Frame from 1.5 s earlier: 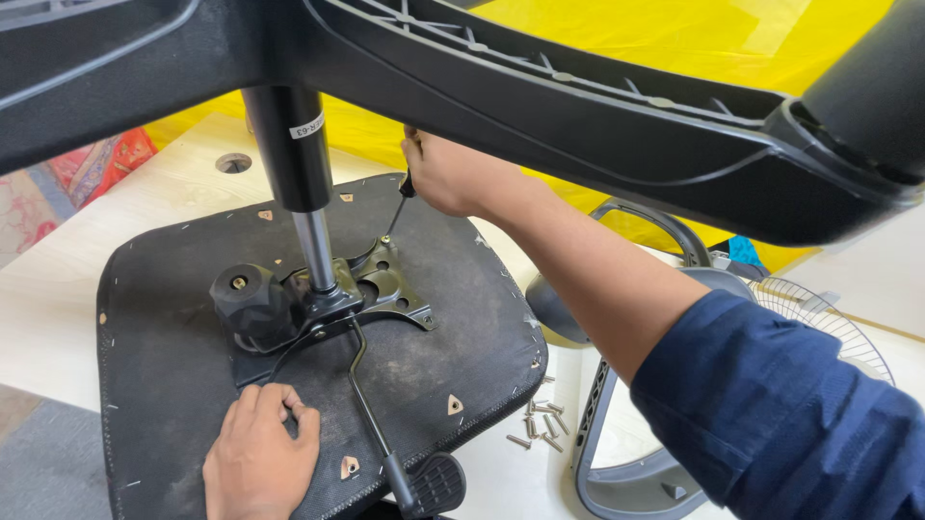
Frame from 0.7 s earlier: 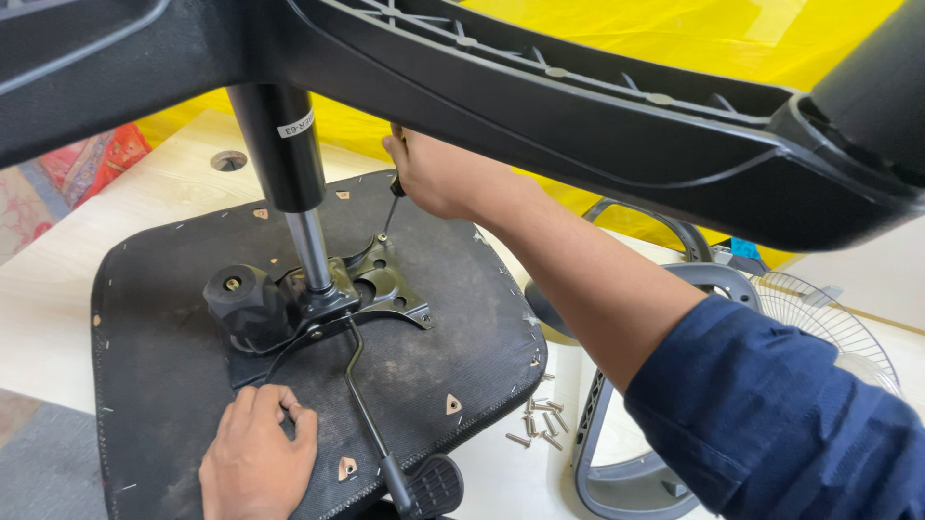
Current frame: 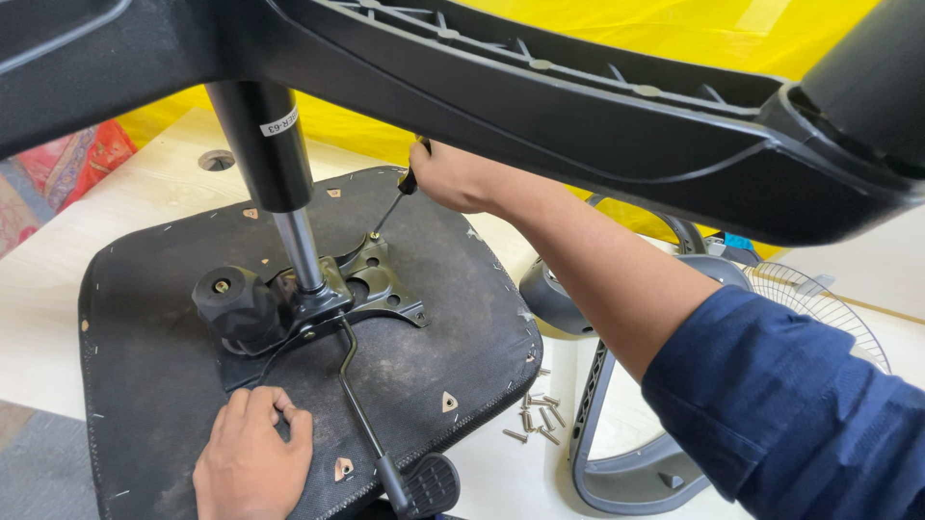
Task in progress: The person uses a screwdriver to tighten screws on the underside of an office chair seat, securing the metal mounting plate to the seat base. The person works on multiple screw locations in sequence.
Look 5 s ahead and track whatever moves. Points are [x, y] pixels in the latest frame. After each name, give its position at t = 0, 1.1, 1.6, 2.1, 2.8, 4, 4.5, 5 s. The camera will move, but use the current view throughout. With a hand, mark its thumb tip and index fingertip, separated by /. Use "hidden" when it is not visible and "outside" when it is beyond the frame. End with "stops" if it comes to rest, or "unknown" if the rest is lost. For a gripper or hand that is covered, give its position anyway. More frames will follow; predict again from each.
black-handled screwdriver: [405, 186] [385, 191] [382, 203] [377, 203] [393, 191] [379, 198] [392, 189] [393, 189]
right hand: [422, 145]/[425, 131] [371, 141]/[385, 131] [377, 149]/[394, 134] [378, 154]/[380, 124] [394, 150]/[408, 139] [367, 142]/[378, 139] [392, 140]/[415, 142] [383, 135]/[400, 126]

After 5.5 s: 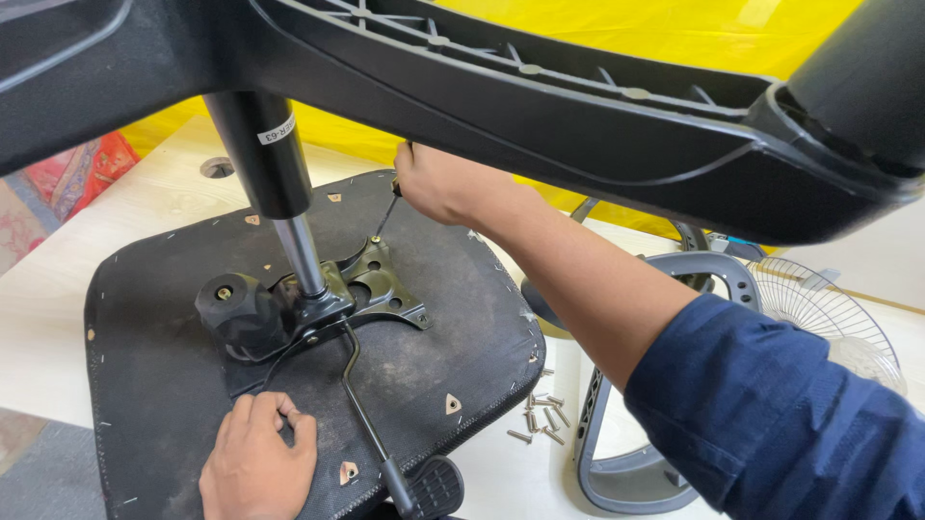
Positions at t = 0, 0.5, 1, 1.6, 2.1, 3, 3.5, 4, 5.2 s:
black-handled screwdriver: [397, 192] [397, 195] [386, 214] [386, 210] [389, 202] [384, 213] [389, 195] [390, 193] [383, 208]
right hand: [404, 144]/[411, 148] [395, 146]/[407, 143] [388, 160]/[401, 128] [381, 157]/[398, 129] [391, 157]/[400, 142] [392, 158]/[406, 146] [384, 146]/[395, 133] [379, 145]/[398, 147] [386, 150]/[391, 138]

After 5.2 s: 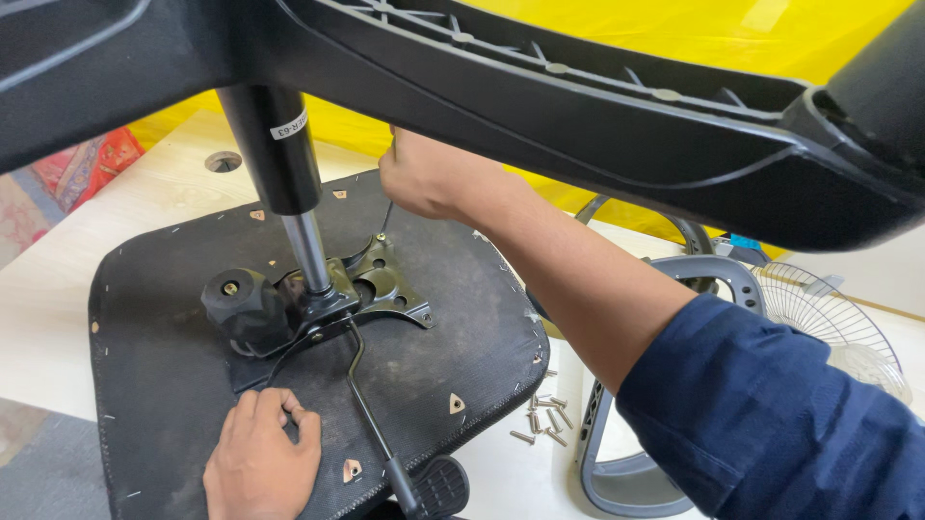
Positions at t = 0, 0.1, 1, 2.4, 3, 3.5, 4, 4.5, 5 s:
black-handled screwdriver: [390, 204] [388, 194] [396, 188] [405, 188] [402, 198] stops
right hand: [395, 146]/[400, 133] [376, 145]/[393, 135] [391, 130]/[404, 126] [404, 149]/[418, 148] [402, 161]/[417, 153] [420, 166]/[435, 157] [415, 167]/[427, 159] [403, 164]/[420, 144] [415, 165]/[429, 155]

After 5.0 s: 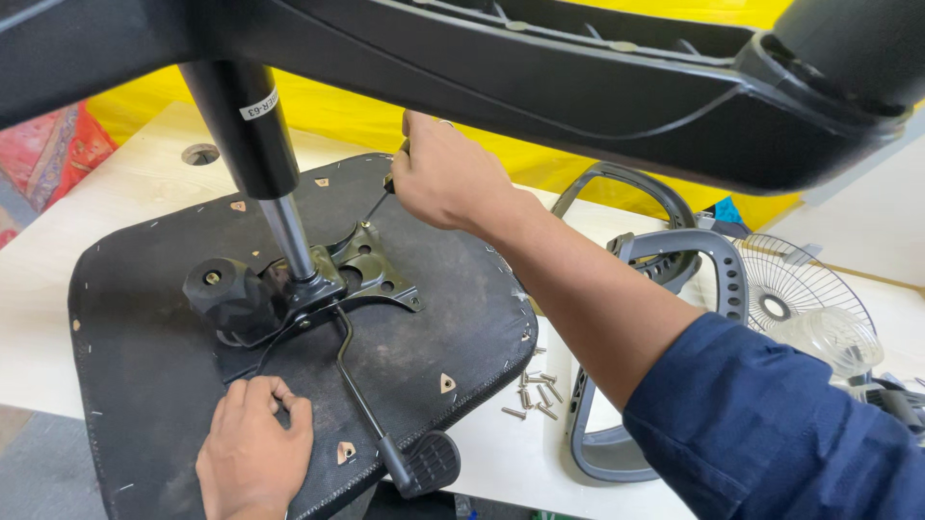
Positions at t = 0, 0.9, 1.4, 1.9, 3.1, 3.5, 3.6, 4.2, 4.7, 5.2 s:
black-handled screwdriver: [390, 185] [371, 184] [368, 184] [357, 196] [357, 192] [351, 222] [363, 287] [368, 323] [347, 355] [349, 362]
left hand: [293, 400]/[282, 403] [295, 399]/[284, 403] [298, 401]/[286, 400] [299, 399]/[284, 398] [299, 398]/[282, 400] [304, 403]/[290, 393] [310, 403]/[306, 394] [321, 372]/[367, 403] [358, 370]/[373, 396] [362, 391]/[355, 415]
right hand: [398, 151]/[412, 141] [362, 142]/[386, 128] [356, 145]/[381, 134] [344, 160]/[368, 146] [335, 141]/[357, 141] [335, 213]/[359, 205] [347, 302]/[367, 271] [362, 354]/[392, 348] [328, 426]/[376, 379] [356, 419]/[378, 403]

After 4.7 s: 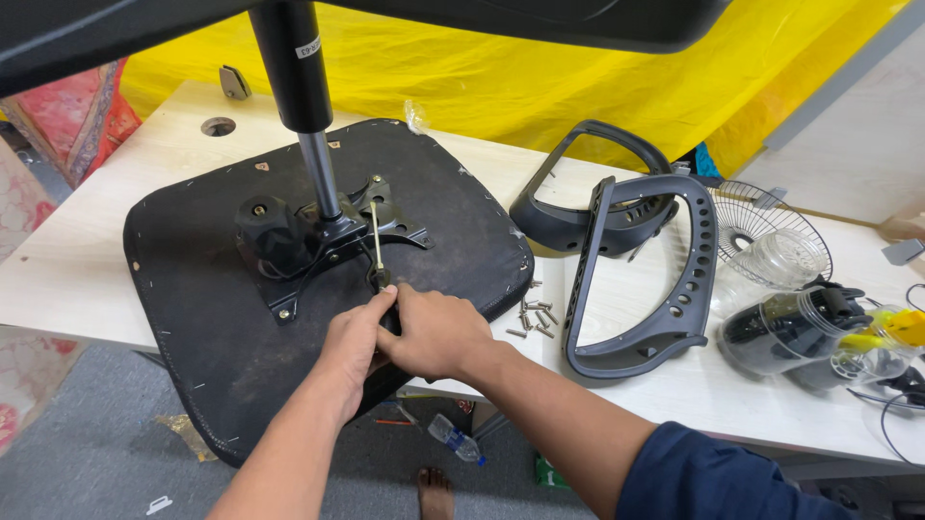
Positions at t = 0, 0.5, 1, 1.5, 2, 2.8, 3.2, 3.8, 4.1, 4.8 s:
black-handled screwdriver: [380, 274] [382, 281] [418, 303] [430, 285] [419, 276] [418, 267] [409, 277] [408, 277] [401, 274] [392, 270]
metal screw: hidden hidden hidden hidden hidden hidden [519, 322] [502, 283] [474, 271] [444, 283]
left hand: [388, 289]/[401, 316] [394, 305]/[388, 330] [434, 330]/[426, 352] [461, 295]/[449, 327] [432, 283]/[428, 321] [436, 282]/[412, 309] [423, 289]/[411, 321] [420, 297]/[411, 319] [411, 294]/[411, 316] [404, 289]/[418, 319]
right hand: [372, 328]/[404, 298] [394, 321]/[408, 315] [486, 308]/[469, 292] [535, 348]/[516, 329] [533, 349]/[519, 336] [527, 339]/[517, 323] [521, 323]/[516, 321] [503, 294]/[504, 291] [467, 274]/[467, 268] [450, 277]/[443, 275]

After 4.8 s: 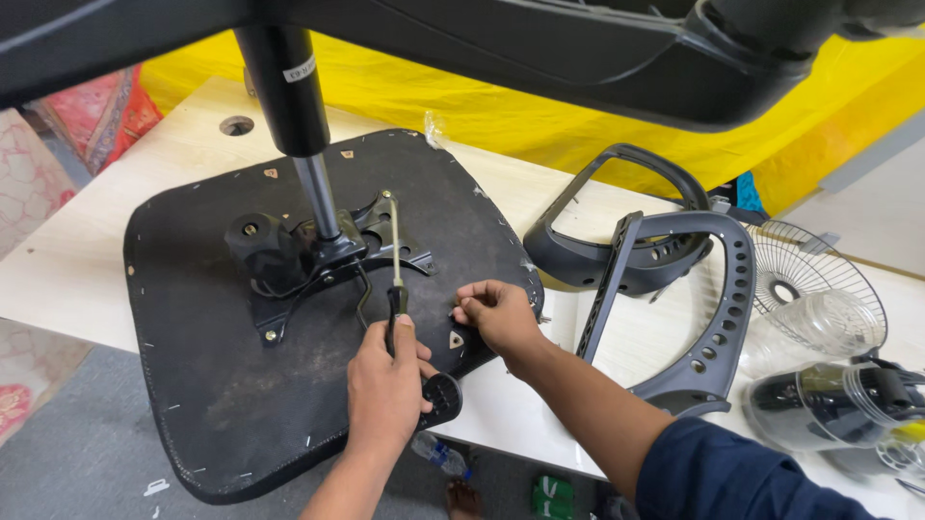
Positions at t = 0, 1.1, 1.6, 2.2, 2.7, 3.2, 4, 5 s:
metal screw: [458, 303] [440, 273] [431, 261] [433, 259] [438, 260] [426, 260] stops
left hand: [407, 315]/[421, 346] [429, 318]/[419, 347] [427, 315]/[417, 342] [438, 313]/[421, 345] [439, 312]/[424, 344] [431, 313]/[421, 340] stops
right hand: [464, 299]/[457, 295] [453, 270]/[448, 271] [437, 262]/[433, 254] [441, 263]/[433, 254] [439, 264]/[438, 257] [429, 262]/[436, 260] [423, 268]/[437, 250] [426, 269]/[436, 265]

